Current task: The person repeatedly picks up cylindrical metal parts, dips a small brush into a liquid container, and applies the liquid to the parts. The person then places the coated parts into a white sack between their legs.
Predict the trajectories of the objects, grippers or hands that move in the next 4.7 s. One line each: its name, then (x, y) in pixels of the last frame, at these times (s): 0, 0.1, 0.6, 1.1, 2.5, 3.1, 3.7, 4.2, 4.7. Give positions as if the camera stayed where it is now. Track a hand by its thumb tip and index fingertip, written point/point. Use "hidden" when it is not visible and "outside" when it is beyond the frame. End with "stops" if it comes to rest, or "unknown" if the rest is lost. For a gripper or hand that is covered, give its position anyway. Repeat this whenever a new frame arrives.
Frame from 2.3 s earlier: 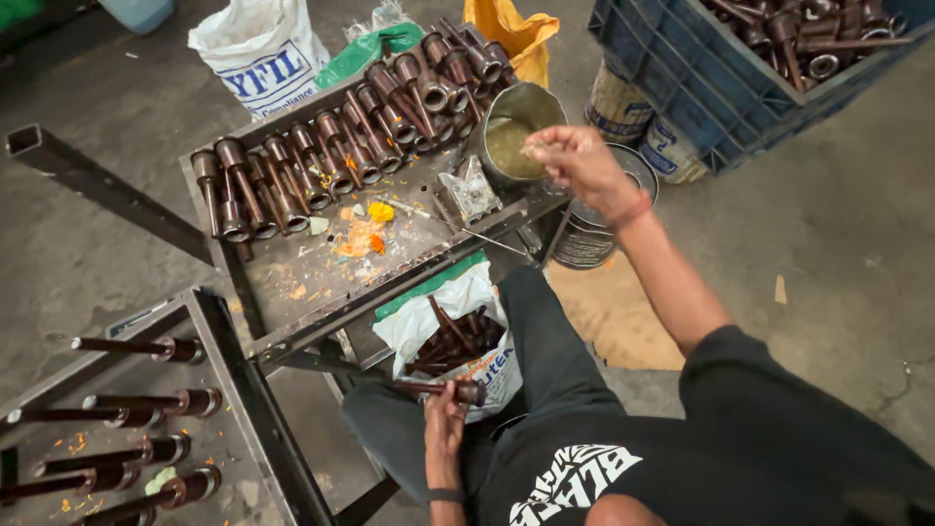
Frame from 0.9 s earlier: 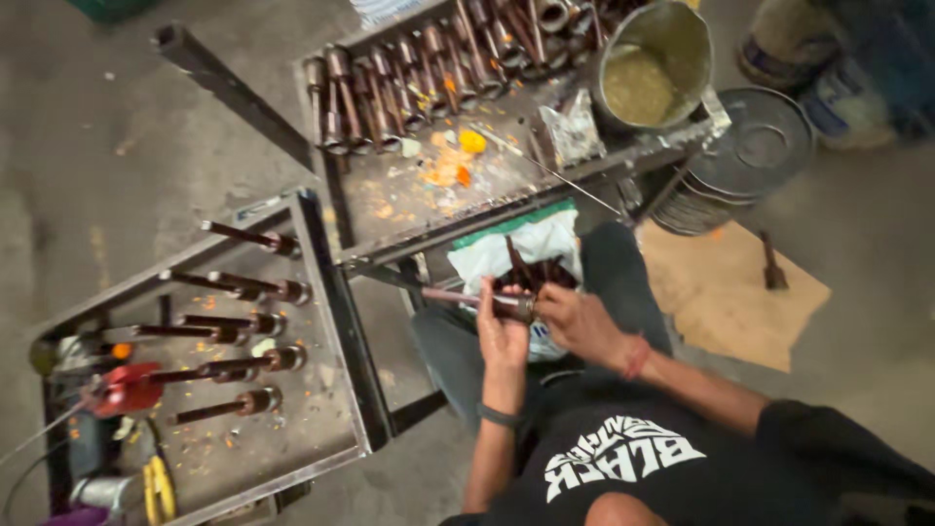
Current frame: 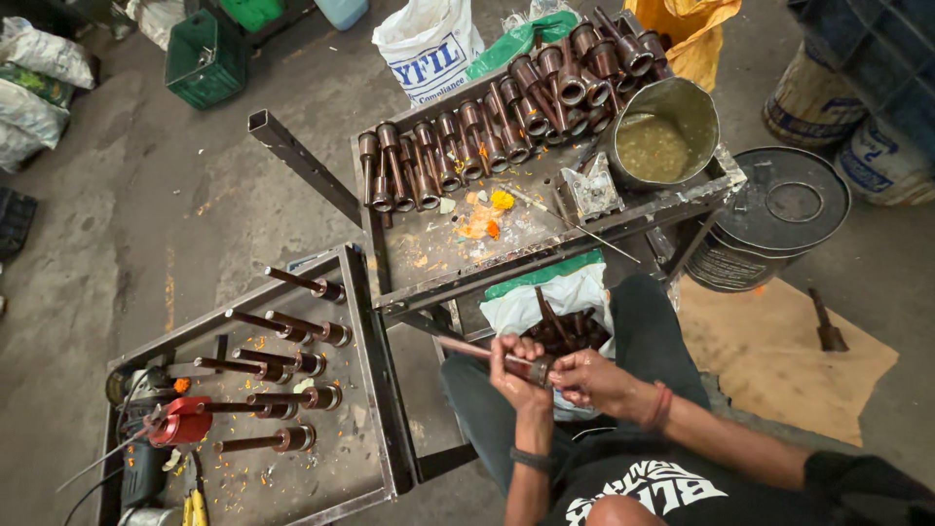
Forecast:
brown cylindrical metal part with stem: (500, 359) (500, 348) (505, 351) (510, 357) (502, 347) (502, 343) (513, 344) (519, 336) (515, 334)
small pale applicator swab: hidden hidden hidden hidden (569, 341) (552, 363) (567, 349) (579, 338) (567, 349)
left hand: (489, 340)/(508, 340) (496, 335)/(510, 333) (493, 335)/(517, 338) (500, 337)/(519, 342) (511, 330)/(517, 335) (528, 328)/(531, 331) (532, 326)/(537, 332) (537, 331)/(535, 325) (553, 336)/(534, 331)
right hand: (550, 377)/(555, 383) (553, 374)/(559, 379) (555, 375)/(561, 382) (555, 374)/(559, 380) (573, 341)/(568, 336) (559, 360)/(553, 355) (568, 346)/(561, 341) (572, 336)/(566, 330) (573, 348)/(565, 341)

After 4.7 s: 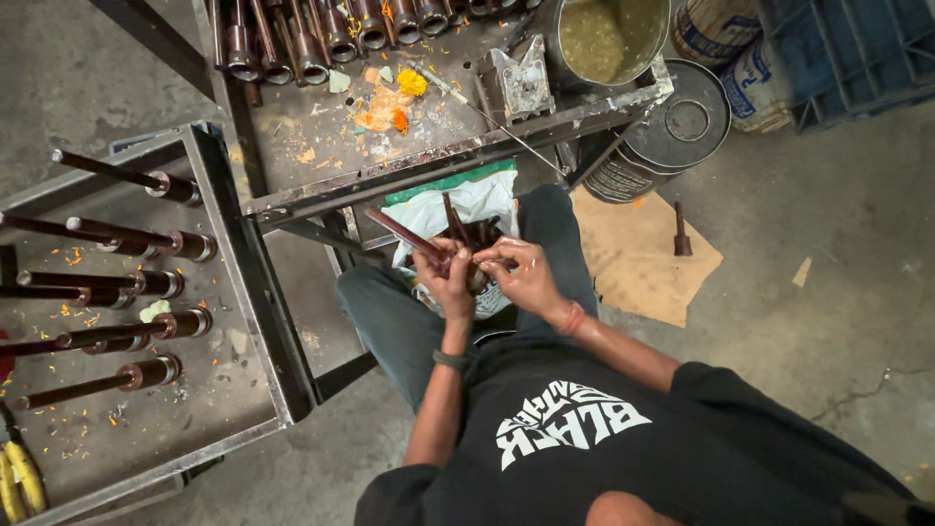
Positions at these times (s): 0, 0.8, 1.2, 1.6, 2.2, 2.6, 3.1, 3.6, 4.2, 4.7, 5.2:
brown cylindrical metal part with stem: (424, 245) (428, 259) (430, 254) (449, 236) (438, 247) (438, 247) (447, 253) (434, 251) stops
brown cylindrical metal part with stem: (142, 330) (142, 330) (142, 330) (142, 330) (142, 330) (142, 330) (142, 330) (142, 330) (142, 330) (147, 327) (390, 327)
small pale applicator swab: (481, 263) (484, 277) (484, 280) (498, 259) (526, 241) (545, 230) (576, 241) (548, 243) (513, 252) (531, 242) (558, 167)
left hand: (465, 248)/(444, 242) (469, 250)/(449, 252) (470, 244)/(452, 251) (476, 256)/(455, 237) (475, 255)/(450, 243) (452, 233)/(440, 231) (443, 229)/(442, 229) (414, 234)/(406, 236) (180, 321)/(118, 341) (172, 316)/(138, 325) (375, 324)/(390, 317)
right hand: (486, 262)/(479, 255) (493, 279)/(486, 275) (493, 281)/(488, 277) (501, 257)/(496, 254) (495, 265)/(488, 263) (549, 224)/(546, 220) (580, 238)/(579, 233) (553, 239)/(552, 234) (513, 251)/(510, 244) (537, 247)/(531, 238) (593, 3)/outside

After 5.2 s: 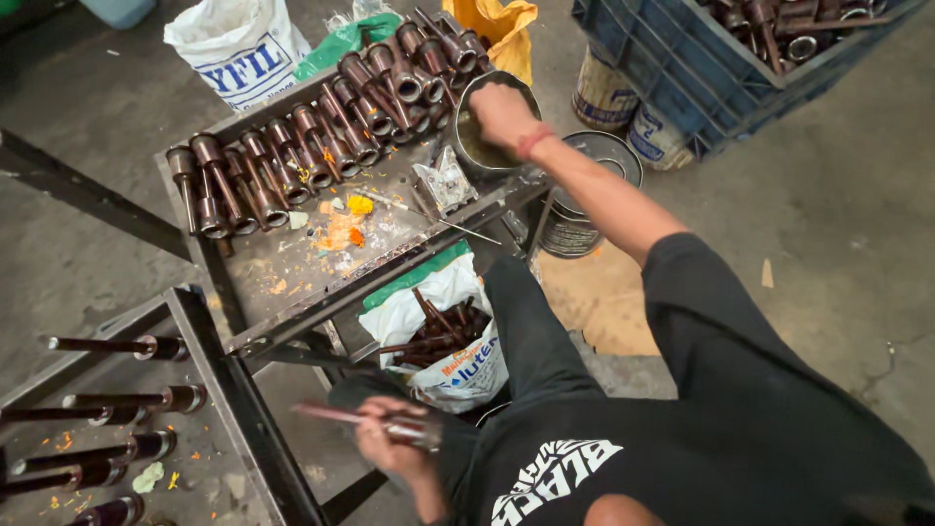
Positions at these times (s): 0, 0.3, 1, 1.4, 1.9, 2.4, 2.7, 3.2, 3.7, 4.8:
brown cylindrical metal part with stem: (377, 422) (399, 420) (402, 400) (404, 401) (402, 399) (420, 382) (406, 343) (394, 339) (393, 340) (409, 341)
small pale applicator swab: (488, 238) (491, 199) (497, 114) (490, 104) (488, 142) (486, 181) (444, 307) (444, 328) hidden hidden
left hand: (362, 423)/(377, 413) (394, 418)/(409, 414) (387, 386)/(403, 389) (386, 387)/(403, 389) (382, 388)/(402, 390) (400, 375)/(406, 368) (405, 344)/(402, 337) (412, 333)/(398, 328) (430, 341)/(396, 313) (430, 338)/(409, 324)
right hand: (480, 114)/(473, 111) (466, 127)/(458, 126) (494, 125)/(483, 115) (488, 97)/(481, 97) (501, 87)/(491, 84) (493, 183)/(483, 173) (453, 303)/(446, 295) (451, 335)/(444, 329) (455, 347)/(449, 344) (468, 356)/(460, 342)

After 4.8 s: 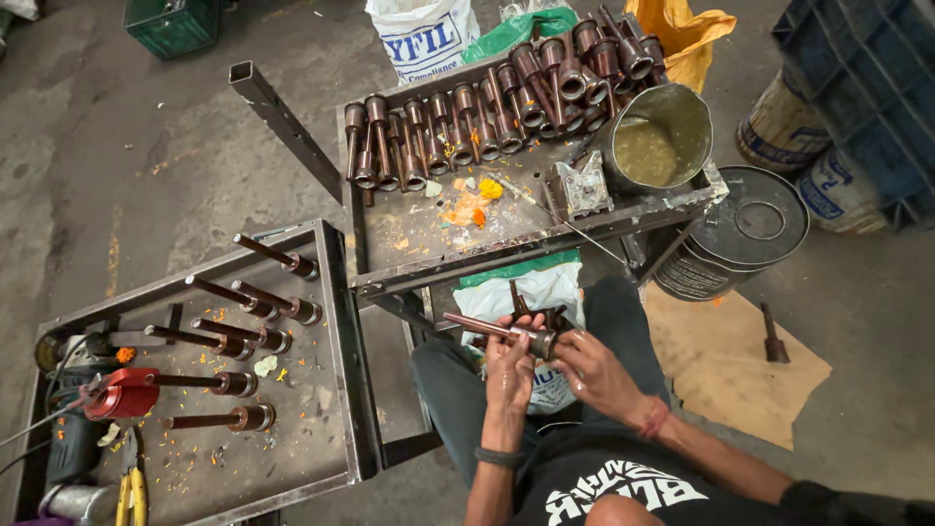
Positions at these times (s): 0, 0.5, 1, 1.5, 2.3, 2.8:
brown cylindrical metal part with stem: (504, 333) (505, 335) (505, 339) (504, 341) (519, 335) (518, 348)
left hand: (525, 337)/(509, 317) (535, 347)/(513, 317) (530, 347)/(514, 323) (536, 349)/(512, 326) (555, 357)/(537, 320) (561, 368)/(539, 339)
right hand: (559, 367)/(555, 352) (558, 364)/(555, 367) (563, 362)/(559, 355) (565, 352)/(561, 347) (580, 357)/(574, 349) (594, 355)/(587, 350)

